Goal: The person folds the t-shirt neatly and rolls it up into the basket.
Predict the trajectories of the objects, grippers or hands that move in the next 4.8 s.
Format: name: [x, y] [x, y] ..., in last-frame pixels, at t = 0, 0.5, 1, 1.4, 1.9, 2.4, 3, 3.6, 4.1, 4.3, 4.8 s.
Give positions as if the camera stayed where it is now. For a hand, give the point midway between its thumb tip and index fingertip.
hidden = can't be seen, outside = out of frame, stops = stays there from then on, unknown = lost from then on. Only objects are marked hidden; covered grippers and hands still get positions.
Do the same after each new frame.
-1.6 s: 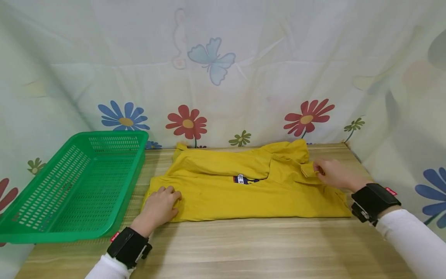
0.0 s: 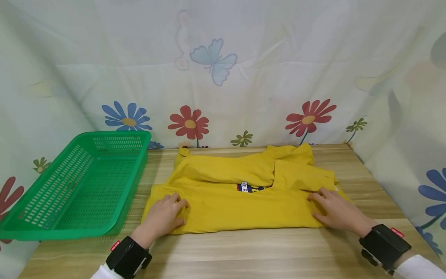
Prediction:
yellow t-shirt: [249, 194] [251, 196] [252, 196] [252, 196] [251, 196] [251, 196] [251, 197] [248, 187] stops
left hand: [191, 211] [190, 185] [185, 154] [179, 165] [189, 163] [197, 159] [195, 162] [180, 145] [176, 135] [178, 144] [172, 165]
right hand: [310, 205] [311, 185] [300, 145] [306, 149] [304, 161] [303, 153] [299, 160] [305, 143] [308, 138] [305, 140] [296, 162]

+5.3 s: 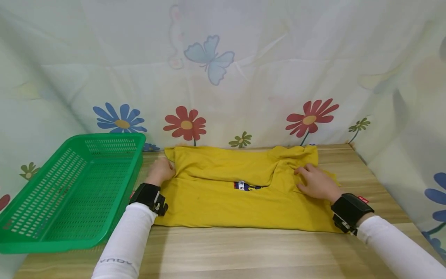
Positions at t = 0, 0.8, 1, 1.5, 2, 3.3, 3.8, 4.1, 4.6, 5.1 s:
left hand: [175, 171] [174, 172] [164, 171] [164, 163] [201, 170] [185, 171] [189, 164] [209, 158] [222, 163] [200, 182]

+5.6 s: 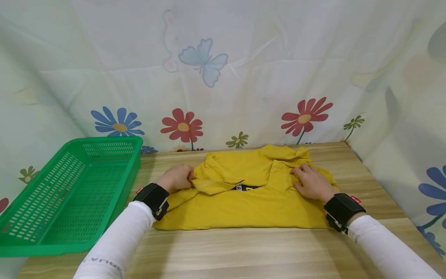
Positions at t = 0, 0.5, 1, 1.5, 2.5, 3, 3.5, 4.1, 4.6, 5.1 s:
yellow t-shirt: [250, 190] [250, 190] [248, 190] [242, 190] [242, 191] [242, 190] [238, 189] [238, 189] [241, 189] [242, 192]
left hand: [194, 181] [198, 184] [186, 172] [161, 163] [203, 184] [194, 167] [172, 143] [172, 140] [188, 170] [189, 184]

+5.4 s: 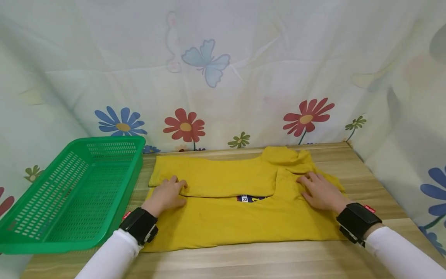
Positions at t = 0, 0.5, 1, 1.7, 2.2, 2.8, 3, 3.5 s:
yellow t-shirt: [245, 199] [247, 208] [248, 208] [247, 209] [247, 209] [247, 203] [247, 200] [247, 190]
left hand: [191, 192] [191, 199] [187, 170] [179, 164] [180, 167] [179, 152] [176, 149] [172, 136]
right hand: [300, 186] [305, 193] [299, 155] [292, 156] [292, 159] [296, 140] [301, 136] [308, 122]

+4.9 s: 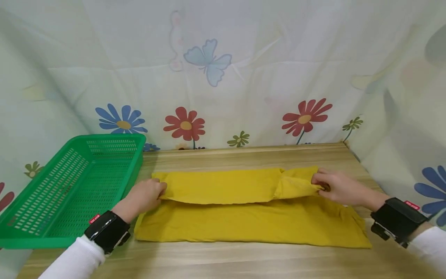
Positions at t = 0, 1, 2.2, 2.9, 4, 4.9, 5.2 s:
left hand: [165, 194] [173, 190] [184, 185] [184, 186] [180, 180] stops
right hand: [316, 189] [305, 207] [307, 235] [318, 226] [301, 176] [309, 174] [310, 175]

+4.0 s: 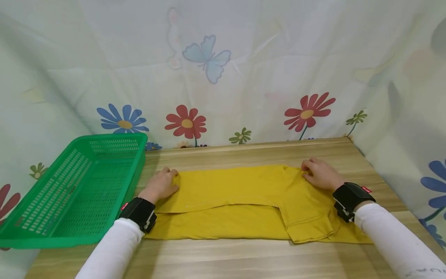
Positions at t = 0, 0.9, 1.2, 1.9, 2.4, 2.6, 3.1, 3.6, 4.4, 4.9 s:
yellow t-shirt: [252, 203] [253, 201] [253, 202] [254, 201] [254, 202] [255, 200] [254, 201] [254, 201] [252, 198] [249, 186]
left hand: [182, 179] [182, 178] [182, 178] [182, 178] [182, 178] [183, 178] [182, 178] [183, 179] [197, 204] unknown
right hand: [304, 172] [313, 170] [313, 171] [318, 168] [321, 166] [323, 159] [317, 161] [316, 169] [309, 197] [304, 184]

